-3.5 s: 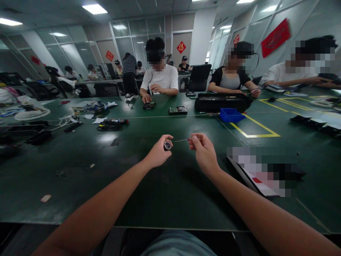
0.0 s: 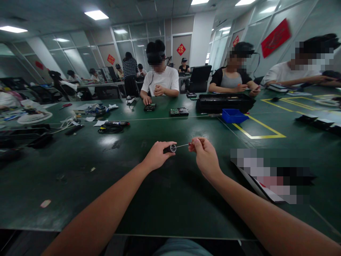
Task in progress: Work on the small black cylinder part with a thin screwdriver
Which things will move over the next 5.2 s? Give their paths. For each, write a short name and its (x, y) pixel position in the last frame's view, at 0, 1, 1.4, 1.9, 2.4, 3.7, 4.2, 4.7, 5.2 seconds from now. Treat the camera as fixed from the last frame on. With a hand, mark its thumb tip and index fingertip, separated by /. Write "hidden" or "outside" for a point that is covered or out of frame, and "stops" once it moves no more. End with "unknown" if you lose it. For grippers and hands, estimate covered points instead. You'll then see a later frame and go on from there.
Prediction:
small black cylinder part with silver rim: (172, 149) (171, 149) (171, 150) (170, 147) (169, 148) (162, 139) (171, 154) (143, 143) (68, 148)
left hand: (174, 153)/(177, 144) (174, 154)/(177, 144) (174, 154)/(178, 146) (173, 153)/(176, 144) (171, 153)/(174, 145) (169, 141)/(168, 138) (175, 156)/(176, 154) (148, 137)/(151, 137) (71, 146)/(73, 141)

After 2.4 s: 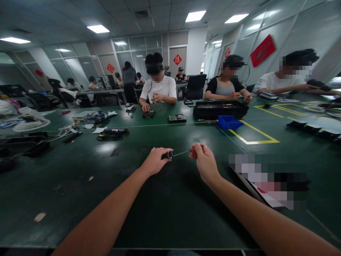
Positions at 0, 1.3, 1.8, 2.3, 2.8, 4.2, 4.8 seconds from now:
small black cylinder part with silver rim: (168, 155) (162, 147) (171, 161) (143, 150) (67, 157) hidden (78, 150)
left hand: (170, 160)/(173, 152) (169, 148)/(167, 146) (175, 163)/(175, 161) (148, 144)/(151, 144) (70, 154)/(72, 150) unknown
right hand: (195, 143)/(191, 147) (192, 147)/(189, 151) (193, 147)/(190, 150) (192, 147)/(188, 150) (191, 148)/(188, 152) stops

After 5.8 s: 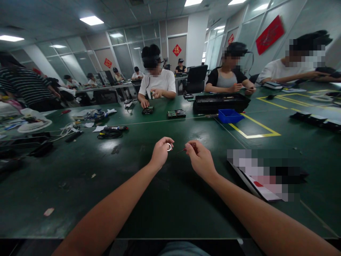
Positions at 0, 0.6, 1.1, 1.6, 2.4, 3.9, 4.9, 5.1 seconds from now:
left hand: (170, 147)/(173, 143) (169, 146)/(173, 144) (164, 146)/(170, 143) (163, 145)/(168, 142) (167, 154)/(168, 147) (170, 155)/(172, 147) stops
right hand: (187, 144)/(185, 148) (187, 143)/(186, 143) (189, 143)/(187, 142) (187, 143)/(186, 145) (189, 143)/(187, 147) (185, 147)/(182, 150) (194, 141)/(190, 144) (192, 141)/(189, 145)

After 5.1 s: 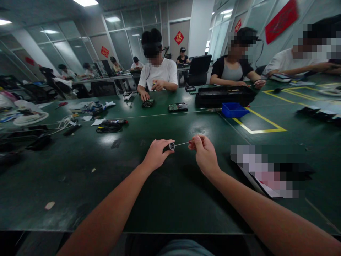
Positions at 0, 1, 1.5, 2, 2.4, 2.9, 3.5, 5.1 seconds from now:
small black cylinder part with silver rim: (170, 146) (167, 146) (169, 147) (169, 148) (169, 147) (169, 147) (171, 147) (186, 152)
thin screwdriver: (189, 143) (185, 144) (185, 146) (186, 146) (186, 147) (186, 143) (188, 143) (196, 135)
left hand: (173, 150)/(175, 142) (171, 149)/(173, 140) (172, 151)/(174, 142) (172, 151)/(174, 143) (172, 151)/(174, 143) (172, 151)/(174, 142) (172, 150)/(176, 141) (190, 155)/(189, 151)
right hand: (196, 136)/(192, 140) (185, 144)/(184, 143) (188, 142)/(184, 141) (190, 140)/(184, 140) (189, 141)/(184, 141) (189, 140)/(188, 139) (194, 136)/(192, 141) (202, 134)/(199, 133)

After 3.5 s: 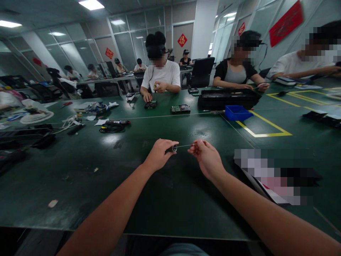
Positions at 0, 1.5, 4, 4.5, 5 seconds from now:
small black cylinder part with silver rim: (173, 149) (188, 154) hidden hidden (29, 166)
thin screwdriver: (190, 145) (199, 137) (192, 143) stops
left hand: (174, 151)/(178, 143) (192, 157)/(191, 153) unknown
right hand: (196, 138)/(194, 142) (204, 136)/(202, 135) (196, 140)/(193, 140) stops

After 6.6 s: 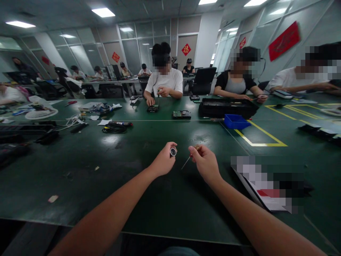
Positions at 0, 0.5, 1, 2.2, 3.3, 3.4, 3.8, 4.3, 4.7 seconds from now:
thin screwdriver: (190, 157) (187, 149) (187, 150) (186, 153) (190, 151) stops
right hand: (189, 146)/(191, 154) (194, 145)/(192, 146) (192, 146)/(190, 147) (190, 150)/(186, 148) (199, 143)/(196, 147) (200, 143)/(197, 147) (197, 145)/(194, 147) (195, 146)/(192, 147) (193, 145)/(192, 150)

